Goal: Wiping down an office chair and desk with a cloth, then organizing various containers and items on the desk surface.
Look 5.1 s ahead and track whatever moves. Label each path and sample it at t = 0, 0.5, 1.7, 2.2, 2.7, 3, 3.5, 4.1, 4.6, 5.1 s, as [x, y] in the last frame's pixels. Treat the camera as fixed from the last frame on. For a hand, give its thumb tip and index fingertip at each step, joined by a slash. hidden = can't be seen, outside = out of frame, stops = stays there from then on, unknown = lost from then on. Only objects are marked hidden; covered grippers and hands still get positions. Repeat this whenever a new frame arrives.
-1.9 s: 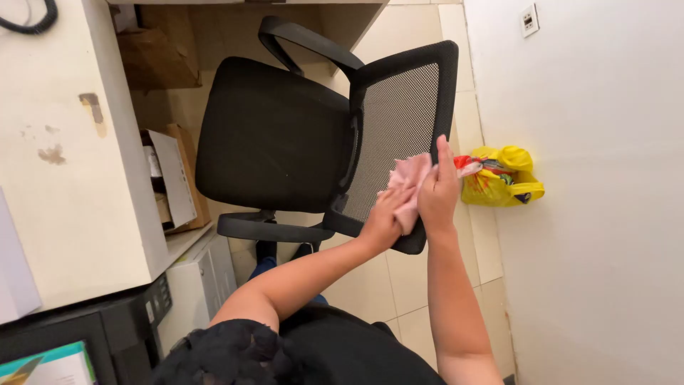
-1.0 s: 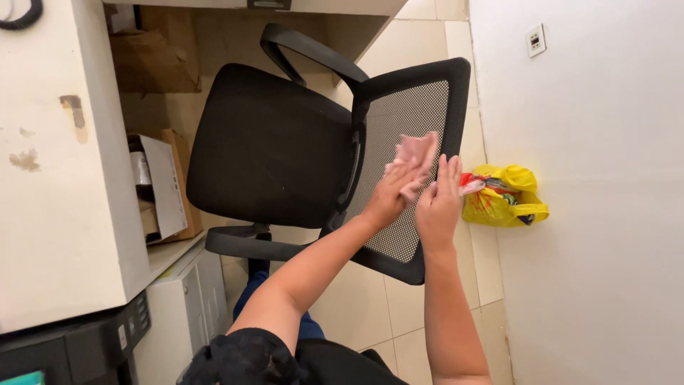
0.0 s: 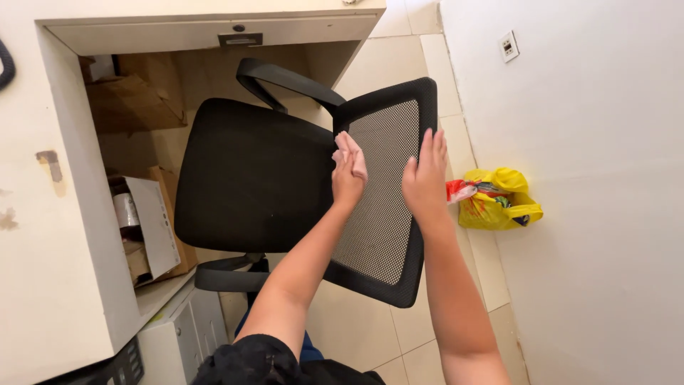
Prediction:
black mesh office chair: [316, 180] [318, 184] [305, 180] [313, 192] [301, 219] [301, 219] [294, 213] [310, 207] [279, 203] [279, 205]
pink cloth: [352, 156] [370, 122] [401, 121] [388, 216] [347, 293] [317, 284] [243, 295] [194, 297] [243, 299] [187, 295]
left hand: [357, 168]/[356, 149] [377, 138]/[372, 114] [411, 134]/[429, 109] [383, 243]/[401, 218] [350, 306]/[368, 293] [317, 295]/[327, 281] [255, 294]/[250, 283] [203, 301]/[196, 283] [260, 310]/[259, 292] [198, 289]/[191, 278]
right hand: [412, 161]/[428, 130] [417, 159]/[430, 124] [416, 185]/[423, 167] [415, 198]/[423, 179] [388, 262]/[393, 232] [330, 296]/[321, 269] [280, 291]/[269, 269] [276, 294]/[268, 275] [283, 313]/[263, 305] [279, 320]/[256, 315]

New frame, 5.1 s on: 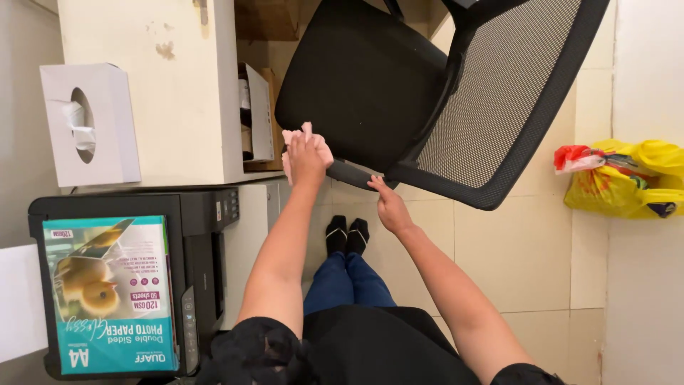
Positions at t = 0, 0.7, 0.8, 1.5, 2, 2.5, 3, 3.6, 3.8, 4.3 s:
black mesh office chair: [427, 91] [443, 136] [452, 138] [523, 199] [527, 220] [556, 207] [555, 217] [545, 217] stops
pink cloth: [307, 150] [419, 198] [448, 202] [528, 274] [548, 307] [575, 276] [521, 263] [629, 235] [653, 251] [596, 306]
left hand: [317, 148]/[314, 137] [414, 204]/[422, 195] [440, 207]/[452, 199] [523, 286]/[528, 265] [578, 309]/[577, 292] [582, 279]/[589, 257] [553, 249]/[540, 234] [658, 236]/[661, 214] [672, 255]/[683, 233] [624, 296]/[618, 277]
right hand: [382, 195]/[367, 181] [548, 206]/[531, 198] [551, 215]/[567, 199] [527, 291]/[534, 261] [577, 268]/[568, 250] [624, 257]/[607, 235] [681, 229]/[660, 209] outside/[665, 214] outside/[671, 216] outside/[668, 211]

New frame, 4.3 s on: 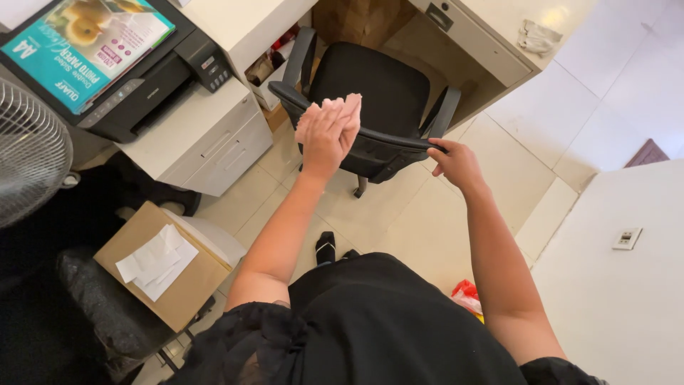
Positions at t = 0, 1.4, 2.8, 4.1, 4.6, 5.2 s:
black mesh office chair: [366, 118] [321, 96] [331, 73] [358, 71] [351, 72] [356, 54]
pink cloth: [329, 118] [286, 109] [281, 101] [332, 106] [321, 85] [333, 67]
left hand: [347, 121]/[351, 111] [282, 120]/[287, 111] [286, 103]/[284, 98] [331, 120]/[341, 114] [328, 89]/[335, 83] [337, 72]/[343, 63]
right hand: [430, 154]/[429, 143] [329, 136]/[328, 121] [305, 116]/[297, 100] [345, 129]/[351, 117] [343, 84]/[342, 84] [348, 78]/[346, 79]

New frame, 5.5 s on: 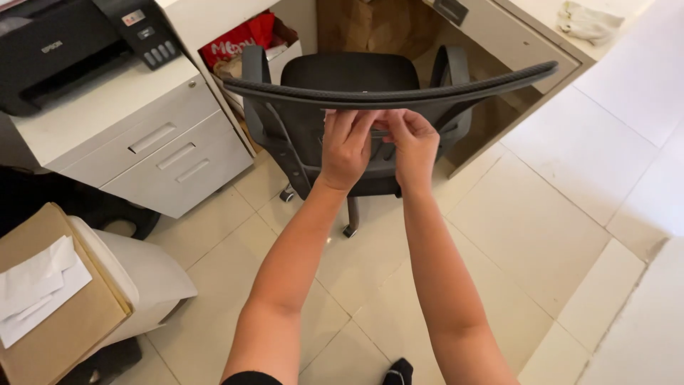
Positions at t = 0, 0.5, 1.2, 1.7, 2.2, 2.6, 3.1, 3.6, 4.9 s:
black mesh office chair: [361, 107] [364, 122] [358, 76] [347, 115] [346, 87] [333, 81] [306, 78] [298, 77] [331, 55]
pink cloth: [369, 115] [375, 149] [403, 82] [414, 107] [404, 116] [360, 122] [298, 119] [233, 113] [373, 119]
left hand: [367, 117]/[382, 102] [386, 162]/[398, 150] [416, 90]/[424, 79] [421, 119]/[432, 103] [413, 130]/[417, 120] [363, 144]/[369, 136] [300, 139]/[313, 131] [248, 128]/[247, 116] [368, 128]/[380, 119]
right hand: [394, 110]/[392, 114] [394, 158]/[395, 158] [420, 95]/[420, 96] [436, 115]/[436, 118] [421, 129]/[421, 136] [371, 138]/[372, 143] [325, 143]/[326, 136] [341, 159]/[342, 150] [404, 144]/[407, 132]

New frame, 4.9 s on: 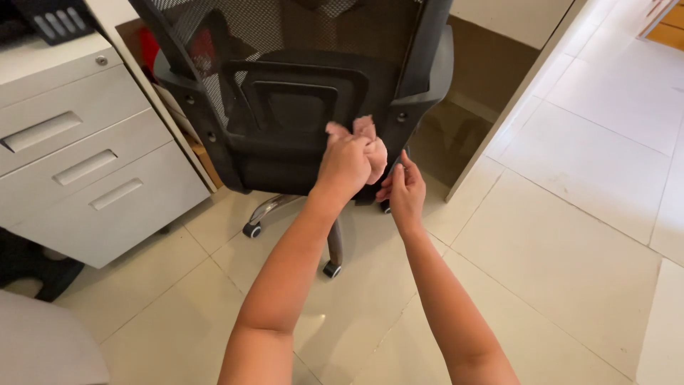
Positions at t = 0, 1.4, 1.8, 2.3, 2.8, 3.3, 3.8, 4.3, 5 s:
black mesh office chair: [305, 86] [256, 152] [258, 160] [267, 154] [251, 156] [250, 158] [276, 145] [282, 150] [293, 109]
pink cloth: [362, 143] [388, 100] [404, 94] [476, 64] [458, 69] [454, 89] [446, 104] [404, 151] [589, 111]
left hand: [359, 153]/[370, 143] [386, 118]/[403, 100] [408, 108]/[409, 92] [483, 79]/[485, 61] [473, 81]/[462, 60] [483, 96]/[472, 89] [471, 138]/[462, 125] [433, 182]/[421, 166] [594, 144]/[606, 121]
right hand: [401, 166]/[401, 154] [390, 141]/[384, 161] [438, 98]/[435, 113] [478, 108]/[474, 121] [510, 88]/[484, 70] [489, 97]/[478, 89] [474, 111]/[451, 104] [428, 155]/[407, 150] [656, 136]/[594, 101]

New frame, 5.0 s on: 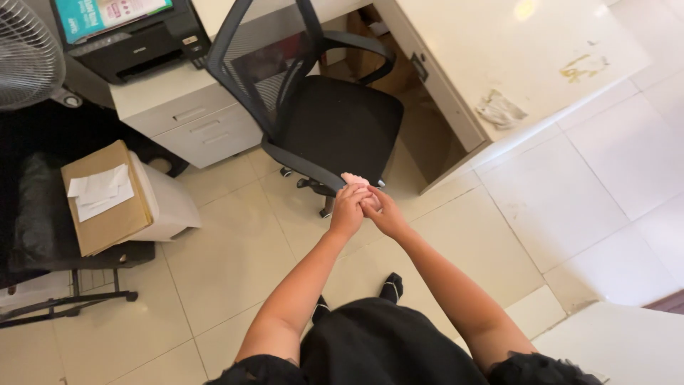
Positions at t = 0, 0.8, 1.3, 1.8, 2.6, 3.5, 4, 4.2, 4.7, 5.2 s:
black mesh office chair: [310, 107] [335, 76] stops
pink cloth: [360, 189] [517, 168] [566, 122] [586, 71] stops
stained white cloth: [499, 110] [499, 110] [499, 110] [511, 125] [559, 94] [438, 144] [375, 98] [339, 86] [275, 43] [260, 55]
left hand: [365, 200]/[372, 194] [525, 186]/[523, 177] [564, 114]/[569, 102] [528, 104]/[520, 89] [602, 65]/[596, 57] [438, 142]/[436, 134] [358, 88]/[356, 76] [322, 59]/[313, 45] outside [246, 52]/[242, 30]
right hand: [360, 206]/[367, 186] [525, 189]/[526, 172] [580, 123]/[567, 104] [617, 73]/[602, 57] [596, 53]/[574, 54] [462, 121]/[463, 120] [389, 65]/[392, 62] [351, 53]/[354, 52] [280, 8]/[290, 13] [255, 51]/[262, 46]

